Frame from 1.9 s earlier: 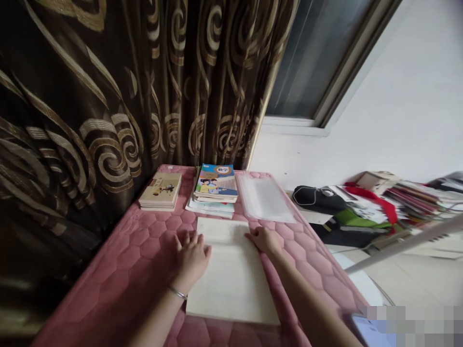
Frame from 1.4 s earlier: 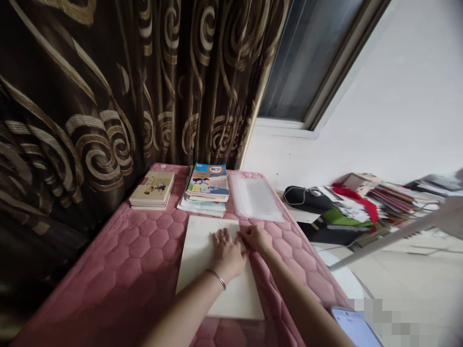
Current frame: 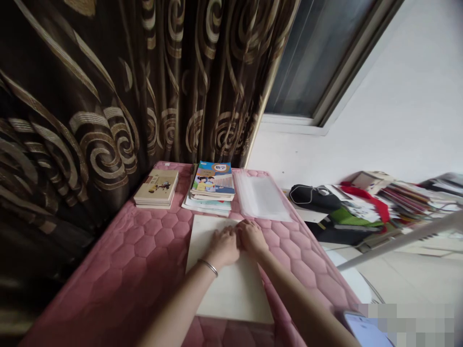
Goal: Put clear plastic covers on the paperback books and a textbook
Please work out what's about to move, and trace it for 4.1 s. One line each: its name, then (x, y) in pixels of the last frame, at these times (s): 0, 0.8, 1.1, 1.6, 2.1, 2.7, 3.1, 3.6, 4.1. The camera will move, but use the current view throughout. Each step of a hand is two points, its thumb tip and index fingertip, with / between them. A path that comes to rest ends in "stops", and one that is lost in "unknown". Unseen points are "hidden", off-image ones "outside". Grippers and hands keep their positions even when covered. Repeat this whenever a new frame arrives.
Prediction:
left hand: (240, 245)/(235, 232) (213, 232)/(208, 216) (204, 228)/(199, 216) (216, 234)/(216, 221) (220, 237)/(219, 221) (202, 227)/(200, 216) (199, 226)/(198, 215) (199, 223)/(191, 215) (205, 223)/(208, 221)
right hand: (241, 229)/(237, 231) (228, 227)/(233, 220) (234, 227)/(239, 221) (233, 227)/(239, 220) (214, 227)/(214, 219) (235, 228)/(239, 221) (246, 226)/(245, 219) (254, 239)/(253, 235) (265, 288)/(262, 283)

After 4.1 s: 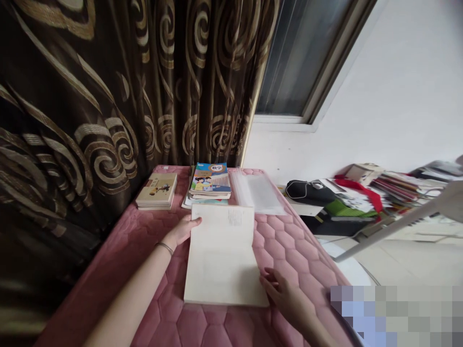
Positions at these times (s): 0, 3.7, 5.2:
clear plastic book cover: (223, 226) (230, 257) (229, 254)
left hand: (204, 219)/(207, 218) (244, 247)/(238, 227) (254, 316)/(257, 282)
right hand: (262, 276)/(260, 272) (240, 232)/(233, 231) (239, 221)/(244, 227)

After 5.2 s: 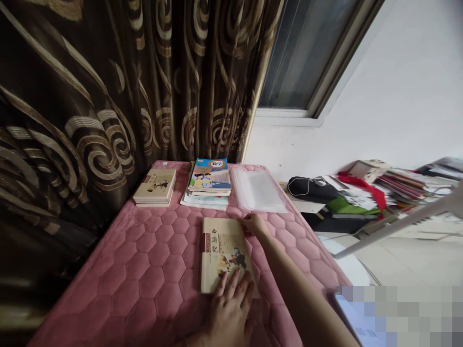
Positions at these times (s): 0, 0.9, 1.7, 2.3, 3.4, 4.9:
left hand: (252, 315)/(255, 281) (250, 319)/(260, 288) (233, 235)/(231, 218) (210, 234)/(209, 218) (210, 234)/(210, 217) (228, 298)/(246, 278)
right hand: (238, 218)/(244, 224) (239, 222)/(245, 229) (241, 236)/(235, 225) (240, 234)/(235, 225) (238, 234)/(237, 221) (254, 279)/(251, 268)

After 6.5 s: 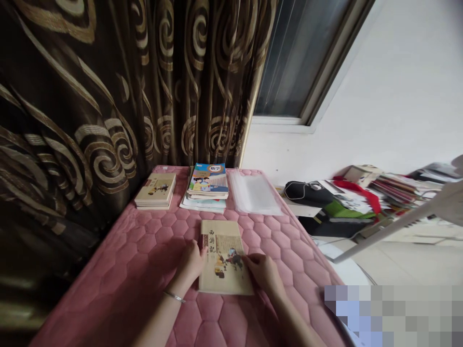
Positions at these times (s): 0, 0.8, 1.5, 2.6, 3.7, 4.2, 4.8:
beige illustrated paperback book: (224, 256) (227, 255) (234, 253) (221, 251) (223, 253) (219, 254) (218, 254)
clear plastic book cover: (224, 256) (227, 255) (234, 253) (221, 251) (223, 253) (219, 254) (218, 254)
right hand: (243, 256)/(243, 266) (244, 247)/(242, 250) (246, 244)/(253, 256) (239, 239)/(242, 244) (238, 241)/(244, 239) (238, 242)/(242, 239) (252, 245)/(255, 240)

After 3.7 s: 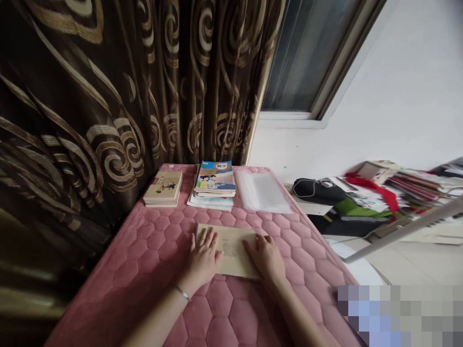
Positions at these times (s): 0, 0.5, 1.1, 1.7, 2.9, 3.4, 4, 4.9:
beige illustrated paperback book: (231, 251) (228, 251) (227, 252) (226, 235) (228, 254) stops
clear plastic book cover: (231, 251) (228, 251) (227, 252) (226, 235) (228, 254) (227, 253) (227, 253) (225, 217)
left hand: (220, 252)/(220, 234) (212, 238)/(209, 225) (225, 238)/(222, 229) (216, 221)/(210, 220) (207, 274)/(214, 273) (196, 271)/(198, 255) (194, 266)/(200, 259) (199, 228)/(198, 224)
right hand: (246, 239)/(252, 237) (246, 239)/(251, 237) (261, 243)/(264, 238) (251, 243)/(246, 236) (244, 240)/(239, 237) (255, 282)/(251, 258) (262, 277)/(251, 264) (246, 195)/(248, 198)

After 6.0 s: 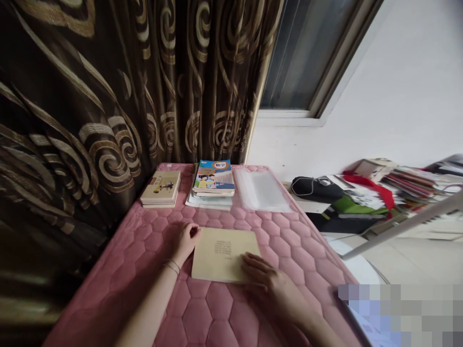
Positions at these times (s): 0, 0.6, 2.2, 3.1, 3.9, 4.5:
right hand: (248, 286)/(239, 269) (253, 275)/(242, 274) (215, 244)/(207, 229) (214, 249)/(203, 234) (235, 232)/(236, 226) (245, 224)/(252, 216)

